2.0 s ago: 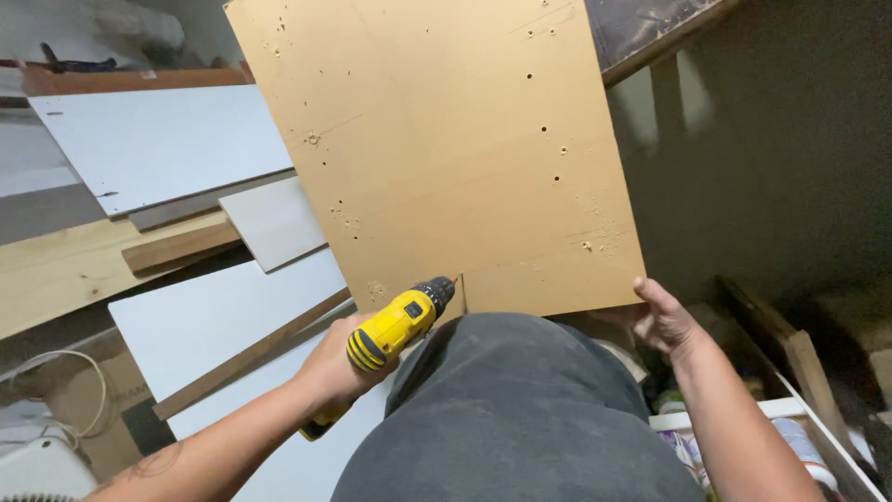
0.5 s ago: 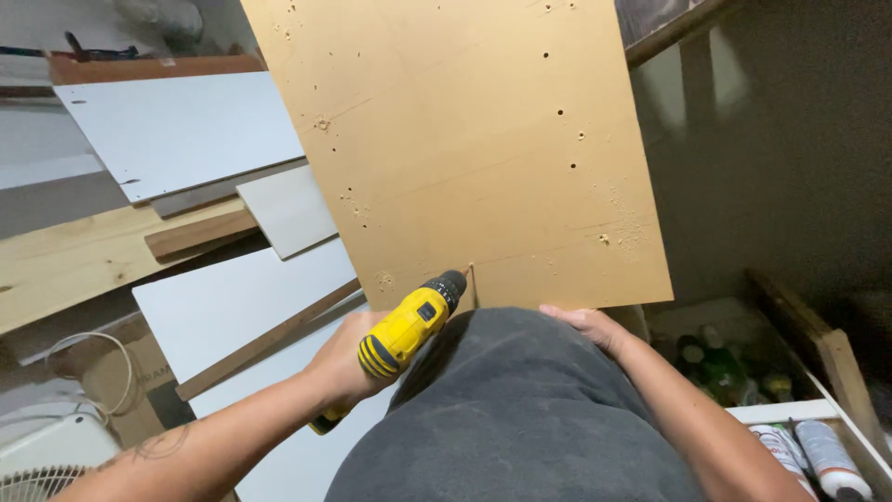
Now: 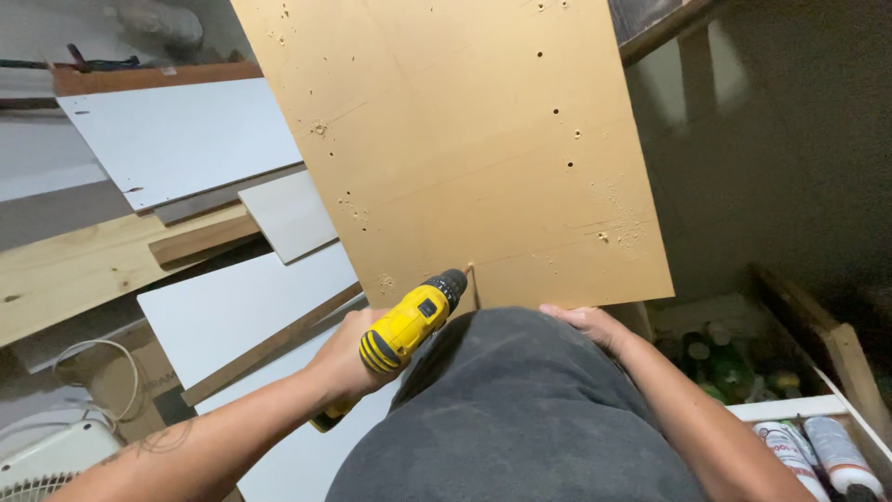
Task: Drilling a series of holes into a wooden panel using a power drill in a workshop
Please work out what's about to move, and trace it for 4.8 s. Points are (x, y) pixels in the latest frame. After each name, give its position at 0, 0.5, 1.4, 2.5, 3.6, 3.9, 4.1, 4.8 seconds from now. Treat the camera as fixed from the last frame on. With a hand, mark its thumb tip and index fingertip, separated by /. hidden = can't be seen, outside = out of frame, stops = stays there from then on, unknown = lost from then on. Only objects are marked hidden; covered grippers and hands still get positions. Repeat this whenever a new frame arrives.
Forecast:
yellow cordless drill: (408, 325) (410, 325) (395, 365) (430, 224) (447, 212) (449, 208) (450, 207) (460, 210)
large tan wooden panel with holes: (457, 121) (455, 121) (452, 118) (581, 108) (601, 108) (606, 106) (603, 105) (610, 110)
left hand: (406, 356)/(400, 349) (408, 355)/(401, 349) (385, 386)/(378, 379) (415, 271)/(408, 253) (422, 244)/(418, 235) (421, 243)/(424, 230) (426, 242)/(429, 228) (440, 234)/(436, 223)
right hand: (544, 313)/(545, 313) (545, 312)/(544, 307) (715, 240)/(646, 223) (680, 241)/(678, 251) (686, 225)/(677, 233) stops

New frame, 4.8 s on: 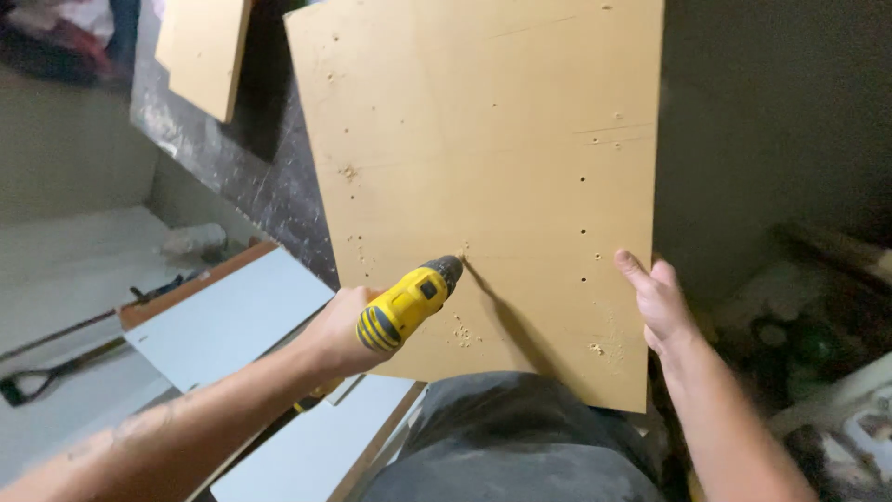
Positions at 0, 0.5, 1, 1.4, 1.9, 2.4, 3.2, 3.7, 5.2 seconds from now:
yellow cordless drill: (404, 305) (347, 310) (420, 216) (424, 202) (417, 197) (413, 188) (419, 186) (432, 176) (506, 22)
large tan wooden panel with holes: (478, 184) (504, 189) (530, 205) (525, 198) (524, 196) (522, 195) (523, 196) (522, 185) (561, 193)
left hand: (393, 332)/(389, 324) (338, 355)/(345, 343) (419, 261)/(400, 250) (425, 240)/(402, 241) (421, 236)/(393, 230) (415, 230)/(396, 215) (422, 229)/(404, 213) (438, 231)/(409, 221) (490, 97)/(479, 95)
right hand: (616, 239)/(617, 243) (639, 272)/(634, 261) (639, 276)/(644, 300) (643, 270)/(643, 290) (639, 286)/(637, 296) (637, 290)/(636, 291) (641, 284)/(640, 286) (640, 287)/(637, 296) (666, 309)/(655, 300)

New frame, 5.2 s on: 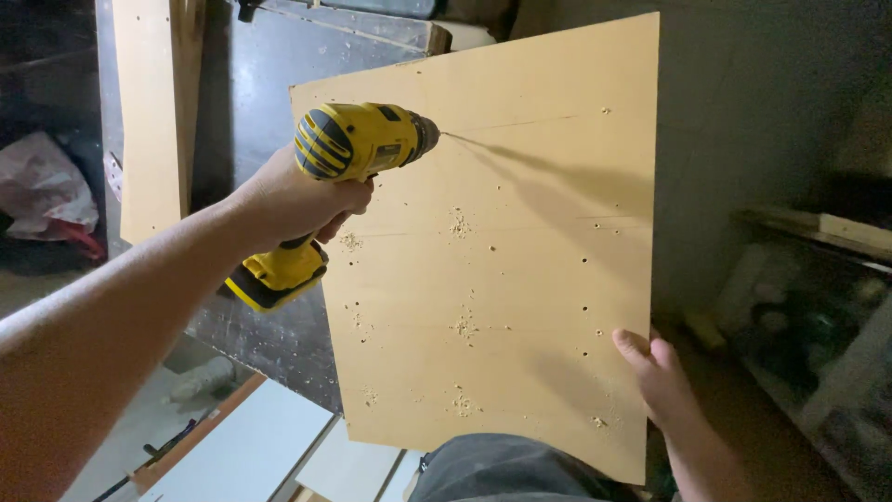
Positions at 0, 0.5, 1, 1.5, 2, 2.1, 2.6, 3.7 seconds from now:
yellow cordless drill: (348, 151) (354, 136) (355, 137) (363, 132) (362, 133) (365, 134) (370, 138) (180, 359)
large tan wooden panel with holes: (478, 255) (479, 255) (483, 258) (483, 258) (485, 258) (485, 257) (485, 257) (447, 221)
left hand: (358, 207)/(346, 210) (354, 197)/(345, 195) (352, 195)/(345, 191) (357, 193)/(357, 184) (356, 189)/(350, 188) (359, 189)/(354, 188) (362, 190)/(363, 187) (202, 409)/(209, 383)
right hand: (617, 332)/(610, 325) (617, 335)/(633, 349) (618, 333)/(611, 324) (617, 334)/(638, 349) (617, 335)/(607, 333) (618, 336)/(608, 330) (617, 337)/(605, 331) (584, 265)/(597, 265)

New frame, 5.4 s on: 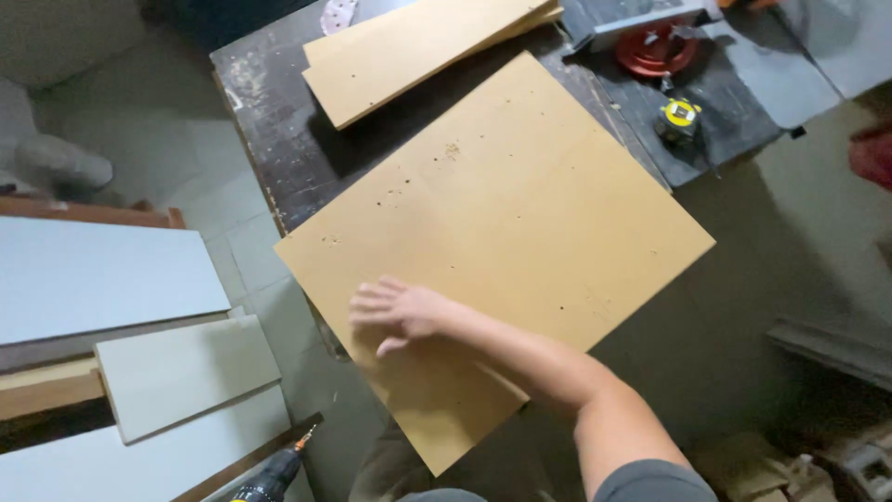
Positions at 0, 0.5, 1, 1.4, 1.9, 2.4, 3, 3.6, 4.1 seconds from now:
yellow cordless drill: hidden hidden hidden outside (303, 494) (311, 475) (464, 430) outside outside
right hand: (385, 340)/(359, 303) (349, 255)/(342, 206) (423, 448)/(397, 413) (529, 440)/(505, 420) (452, 453)/(429, 422) (524, 419)/(534, 423) (642, 358)/(642, 333) (582, 309)/(560, 294) (588, 320)/(557, 293)

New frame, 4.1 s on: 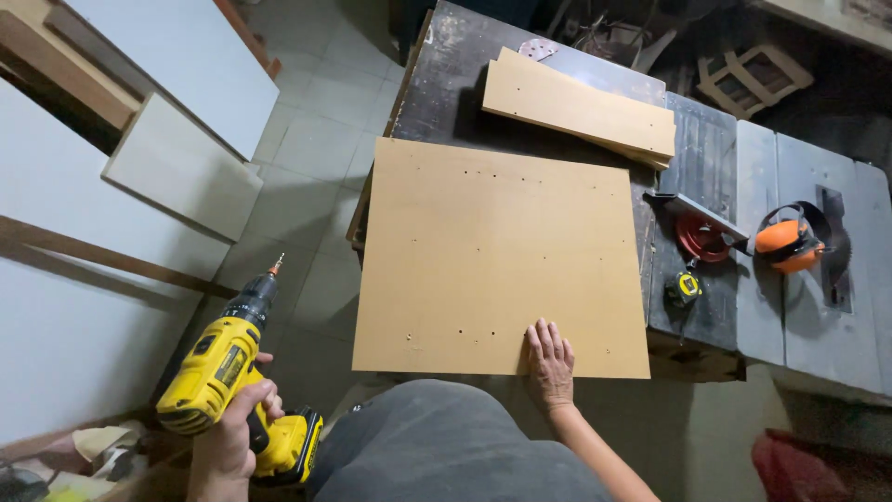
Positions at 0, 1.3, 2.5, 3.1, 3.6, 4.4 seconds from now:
yellow cordless drill: (219, 374) (302, 360) (367, 378) (372, 363) (382, 360) (388, 352)
left hand: (270, 382)/(267, 361) (322, 394)/(331, 372) (384, 406)/(369, 404) (395, 396)/(392, 394) (404, 395)/(397, 411) (403, 383)/(394, 398)
right hand: (532, 365)/(531, 327) (525, 388)/(535, 338) (619, 355)/(623, 365) (651, 377)/(601, 367) (507, 373)/(465, 402) (503, 375)/(470, 407)

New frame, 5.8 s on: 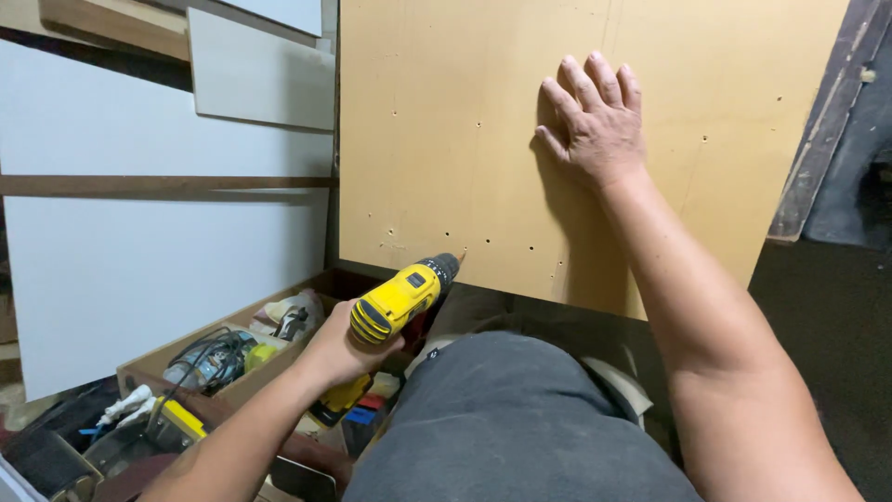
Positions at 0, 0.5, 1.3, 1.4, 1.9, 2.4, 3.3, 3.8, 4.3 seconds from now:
yellow cordless drill: (396, 303) (400, 294) (420, 291) (418, 287) (425, 290) (394, 303) (515, 340) (535, 323) (518, 341)
left hand: (402, 343)/(403, 318) (403, 335)/(401, 319) (422, 322)/(416, 313) (420, 323)/(415, 315) (419, 322)/(414, 309) (412, 356)/(408, 328) (526, 379)/(524, 341) (556, 354)/(544, 341) (547, 370)/(539, 350)
right hand: (540, 132)/(548, 82) (539, 134)/(548, 83) (533, 131)/(541, 74) (535, 130)/(542, 74) (539, 130)/(543, 71) (536, 136)/(543, 76) (605, 111)/(603, 47) unknown

